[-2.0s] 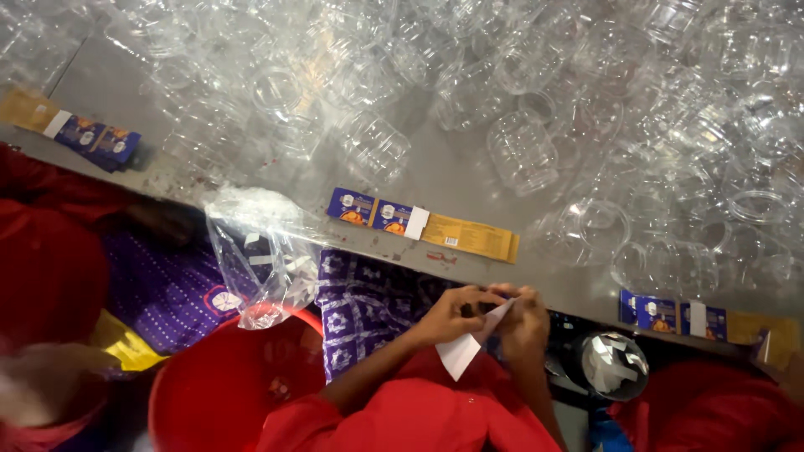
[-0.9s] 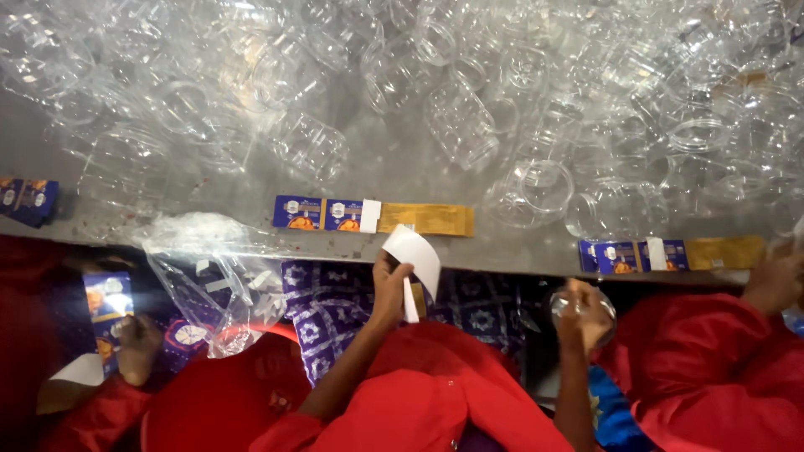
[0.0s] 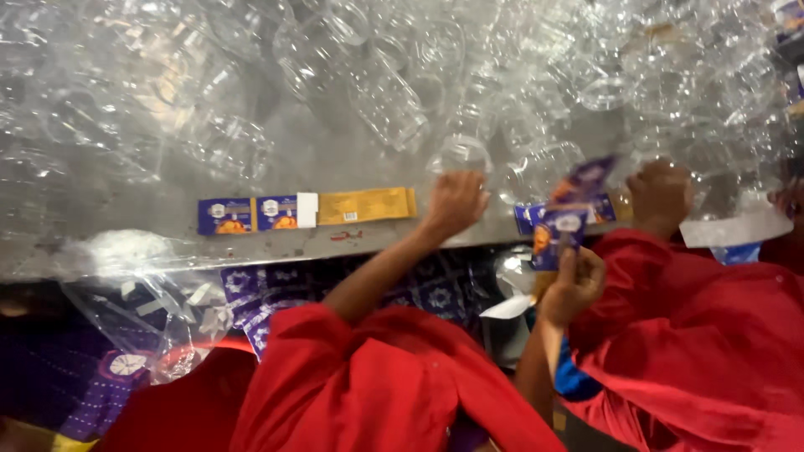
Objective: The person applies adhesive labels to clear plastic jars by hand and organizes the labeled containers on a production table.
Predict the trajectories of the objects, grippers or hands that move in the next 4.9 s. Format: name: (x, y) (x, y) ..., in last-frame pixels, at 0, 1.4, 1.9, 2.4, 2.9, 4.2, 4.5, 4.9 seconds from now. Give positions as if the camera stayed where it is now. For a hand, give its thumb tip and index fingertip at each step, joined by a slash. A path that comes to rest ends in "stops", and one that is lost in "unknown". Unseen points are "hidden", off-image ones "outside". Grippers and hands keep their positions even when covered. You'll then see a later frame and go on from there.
purple and gold label: (560, 235) (391, 325) (368, 264) (380, 244) (384, 240) hidden hidden hidden
clear plastic jar: (460, 163) (376, 318) (377, 267) (371, 241) (384, 238) hidden hidden hidden
purple and gold label: hidden hidden hidden hidden hidden (355, 282) (333, 288) (355, 295)
left hand: (484, 194)/(479, 165) (363, 347)/(350, 310) (331, 280)/(340, 252) (359, 265)/(343, 249) (374, 269)/(355, 251) (271, 327)/(258, 322) (369, 284)/(359, 269) (365, 279)/(362, 267)
right hand: (570, 252)/(576, 252) (417, 282)/(414, 275) (405, 239)/(401, 226) (386, 265)/(380, 253) (401, 255)/(394, 242) (375, 246)/(377, 242) (370, 250)/(361, 235) (359, 267)/(355, 257)

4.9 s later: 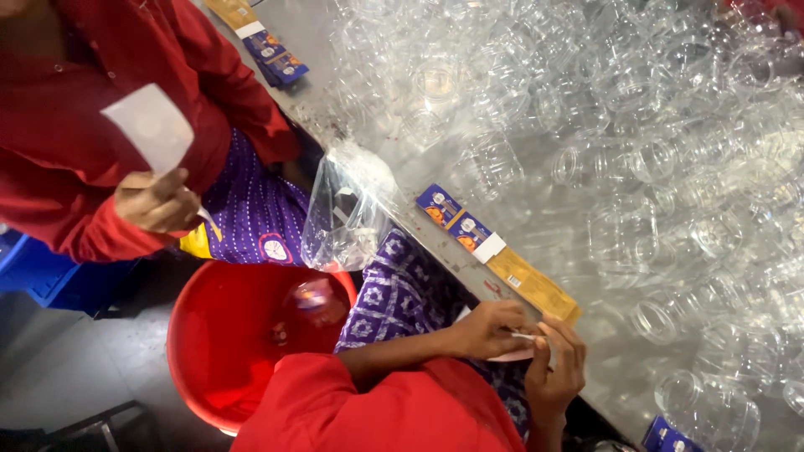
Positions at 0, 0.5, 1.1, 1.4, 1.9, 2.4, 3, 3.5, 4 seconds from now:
purple and gold label: (509, 345) (503, 346) (498, 339) (517, 343) (503, 336) (514, 325) (474, 363) (474, 347) (498, 369)
left hand: (523, 342)/(531, 332) (527, 347)/(542, 330) (527, 341)/(536, 329) (524, 342)/(534, 329) (531, 339)/(539, 327) (527, 317)/(535, 305) (471, 278)/(488, 283) (501, 325)/(512, 319) (527, 344)/(537, 338)
right hand: (541, 334)/(544, 324) (553, 340)/(554, 333) (540, 335)/(543, 327) (575, 341)/(563, 333) (551, 330)/(556, 318) (618, 353)/(604, 343) (566, 356)/(561, 357) (508, 326)/(516, 307) (555, 353)/(564, 338)

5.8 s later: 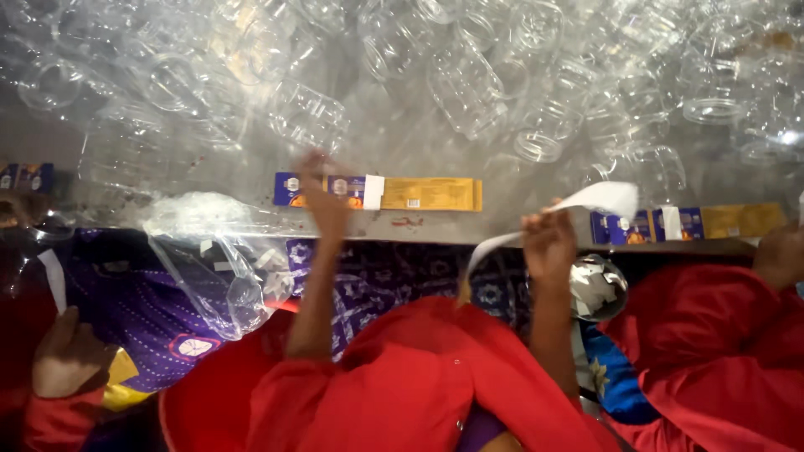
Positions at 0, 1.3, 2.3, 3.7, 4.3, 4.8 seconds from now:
purple and gold label: (540, 223) (440, 305) (452, 206) hidden hidden hidden
clear plastic jar: (309, 118) (430, 300) (446, 203) hidden hidden hidden
left hand: (332, 166)/(320, 154) (409, 309)/(403, 281) (428, 227)/(416, 216) (328, 273)/(316, 272) (427, 212)/(428, 204) (426, 207)/(426, 204)
right hand: (556, 207)/(551, 201) (454, 274)/(452, 268) (461, 220)/(458, 209) (475, 213)/(476, 205) (457, 210)/(469, 189) (452, 211)/(475, 179)

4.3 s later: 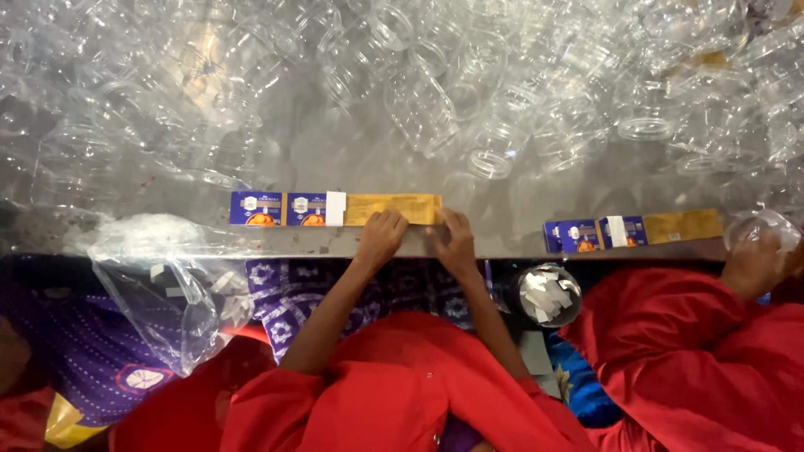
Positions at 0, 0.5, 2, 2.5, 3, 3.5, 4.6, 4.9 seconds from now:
purple and gold label: (345, 210) (348, 208) (422, 246) (359, 283) (411, 290) (427, 303) (481, 235) (524, 230)
left hand: (400, 231)/(400, 223) (398, 226)/(399, 223) (416, 242)/(417, 230) (307, 229)/(322, 243) (422, 263)/(423, 254) (439, 270)/(446, 257) (348, 187)/(323, 161) (278, 123)/(220, 71)
right hand: (429, 228)/(440, 208) (424, 229)/(445, 197) (512, 225)/(503, 216) (467, 263)/(463, 261) (427, 259)/(427, 241) (455, 256)/(448, 245) (495, 218)/(491, 209) (537, 221)/(532, 224)

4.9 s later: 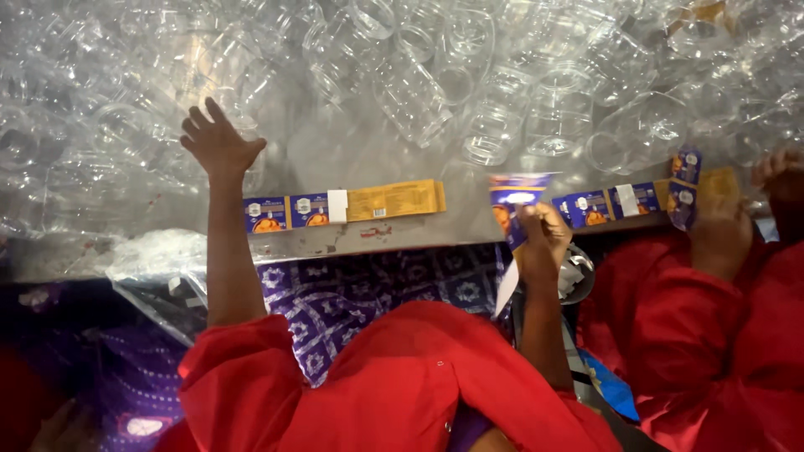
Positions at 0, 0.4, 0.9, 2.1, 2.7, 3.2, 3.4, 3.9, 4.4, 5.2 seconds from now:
purple and gold label: (515, 220) (506, 206) (400, 323) (383, 230) (375, 252) hidden hidden hidden hidden hidden
clear plastic jar: hidden (354, 261) (397, 299) (379, 210) (363, 254) hidden hidden hidden hidden hidden
purple and gold label: hidden hidden hidden hidden hidden (338, 223) (335, 224) (333, 227) (407, 281) (326, 340)
left hand: (266, 140)/(204, 96) (350, 242)/(313, 200) (388, 292)/(371, 282) (371, 237)/(347, 238) (359, 271)/(330, 264) (341, 264)/(336, 260) (388, 230)/(378, 215) (378, 227)/(375, 222) (387, 263)/(387, 255) (359, 289)/(353, 277)
right hand: (527, 209)/(523, 212) (531, 218)/(535, 216) (437, 286)/(435, 278) (398, 257)/(393, 254) (388, 241)/(389, 234) (417, 206)/(430, 187) (412, 207)/(425, 190) (401, 224)/(410, 203) (399, 233)/(404, 220) (338, 309)/(327, 294)

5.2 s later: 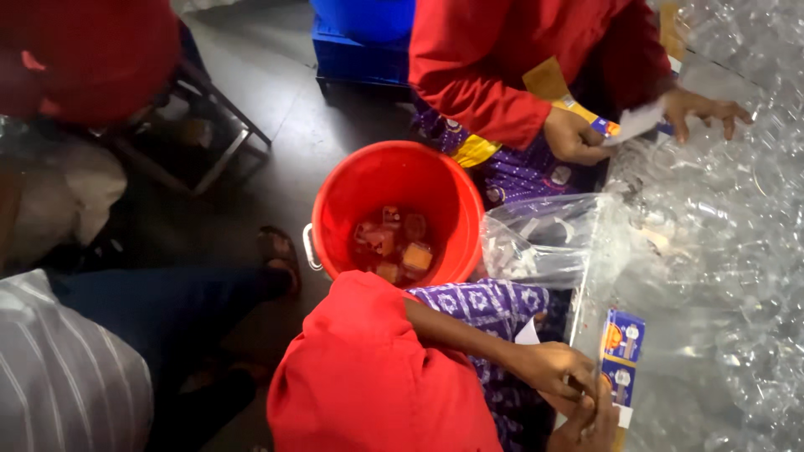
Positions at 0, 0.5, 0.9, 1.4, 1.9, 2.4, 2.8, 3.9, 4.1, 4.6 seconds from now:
purple and gold label: (540, 352) (568, 411) (580, 331) (542, 389) (555, 441) (633, 441) outside (529, 420) (527, 421) outside
clear plastic jar: hidden hidden hidden hidden hidden hidden hidden (543, 411) (542, 409) (611, 442)
left hand: (580, 402)/(595, 402) (585, 403)/(610, 404) (596, 277)/(605, 288) (573, 404)/(591, 397) outside (646, 436)/(659, 437) outside (539, 403)/(560, 392) (531, 395)/(556, 388) (619, 416)/(632, 419)
right hand: (589, 399)/(599, 384) (609, 389)/(610, 377) (610, 392)/(606, 382) (626, 403)/(616, 395) (604, 431)/(592, 425) outside outside (534, 440)/outside (537, 443)/outside (599, 451)/outside

